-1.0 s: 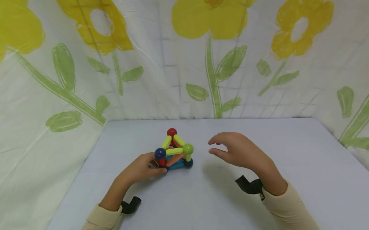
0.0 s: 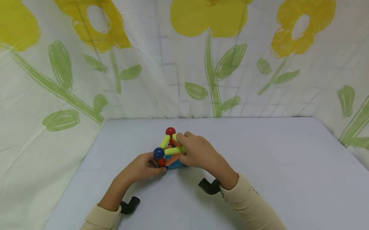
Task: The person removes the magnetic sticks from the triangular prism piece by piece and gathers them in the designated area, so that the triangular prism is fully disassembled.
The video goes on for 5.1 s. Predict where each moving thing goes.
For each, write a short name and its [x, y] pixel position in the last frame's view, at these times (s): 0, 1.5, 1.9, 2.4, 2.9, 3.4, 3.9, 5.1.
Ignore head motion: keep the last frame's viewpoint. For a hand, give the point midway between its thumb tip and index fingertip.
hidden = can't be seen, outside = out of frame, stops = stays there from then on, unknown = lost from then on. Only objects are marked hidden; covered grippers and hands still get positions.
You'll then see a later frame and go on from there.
green magnetic ball: [184, 149] [200, 128] [201, 132] stops
short yellow-green magnetic stick: [187, 155] [187, 155] [187, 155] [187, 155] [187, 155] [187, 154] [194, 156] [214, 150]
right hand: [180, 151] [196, 128] [199, 132] [199, 132] [201, 132] [186, 156] [194, 157] [211, 151]

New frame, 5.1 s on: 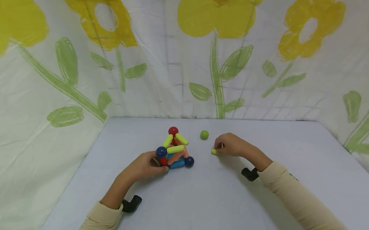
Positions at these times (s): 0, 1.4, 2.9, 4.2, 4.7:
short yellow-green magnetic stick: [182, 139] [185, 141] [221, 156] [220, 152] [221, 152]
right hand: [213, 152] [183, 143] [222, 156] [219, 150] [219, 150]

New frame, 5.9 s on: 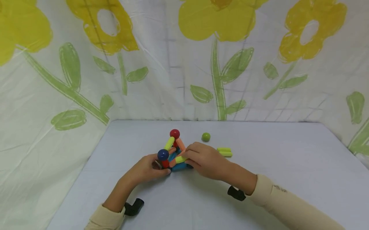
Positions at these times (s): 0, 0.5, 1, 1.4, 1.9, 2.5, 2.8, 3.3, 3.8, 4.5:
short yellow-green magnetic stick: [181, 159] [201, 158] [222, 160] [226, 160] stops
long salmon magnetic stick: [174, 163] [174, 163] [174, 163] [174, 163] [174, 163] [174, 163] [179, 162] [198, 177] [241, 170] [248, 156]
right hand: [182, 161] [200, 161] [222, 162] [226, 161] [226, 159] [202, 156] [182, 160] [203, 178] [243, 171] [247, 157]

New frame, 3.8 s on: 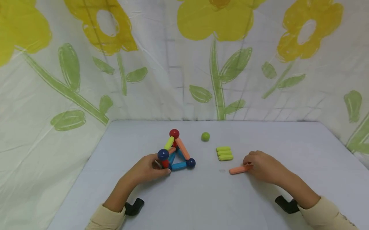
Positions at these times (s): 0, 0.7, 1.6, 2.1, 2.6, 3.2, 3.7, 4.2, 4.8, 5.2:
long salmon magnetic stick: [240, 169] [247, 155] [247, 150] [248, 148] stops
long salmon magnetic stick: [183, 149] [183, 149] [183, 149] [183, 149] [183, 150] [187, 150] [195, 154] [206, 163] [218, 173] [247, 172]
right hand: [242, 170] [246, 157] [231, 146] [181, 144] [175, 142] [181, 138] [192, 152] [208, 165] [220, 175] [246, 173]

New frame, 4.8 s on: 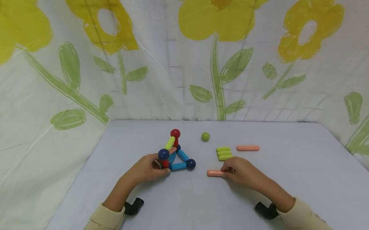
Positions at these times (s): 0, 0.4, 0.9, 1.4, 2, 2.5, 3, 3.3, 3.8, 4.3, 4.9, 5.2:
long salmon magnetic stick: [218, 173] [247, 172] [250, 156] [247, 152] [245, 154] stops
dark blue magnetic ball: [191, 164] [191, 164] [191, 164] [191, 164] [191, 164] [191, 164] [191, 164] [191, 167] [191, 168] [199, 158] [217, 137] [216, 136]
right hand: [220, 175] [246, 173] [250, 157] [250, 153] [234, 154] [193, 168] [186, 169] [186, 171] [185, 172] [192, 161] [213, 139] [213, 137]

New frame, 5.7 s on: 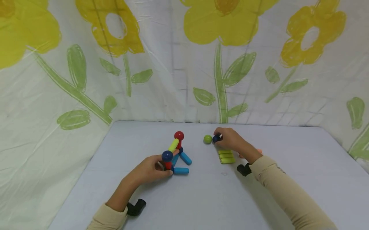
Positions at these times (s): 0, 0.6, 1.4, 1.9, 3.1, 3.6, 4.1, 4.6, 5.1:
red magnetic ball: [179, 136] [179, 136] [180, 137] [185, 135] [228, 132] [225, 138] stops
right hand: [213, 140] [183, 137] [176, 139] [179, 137] [223, 132] [221, 140] [218, 135] [172, 146] [168, 153]

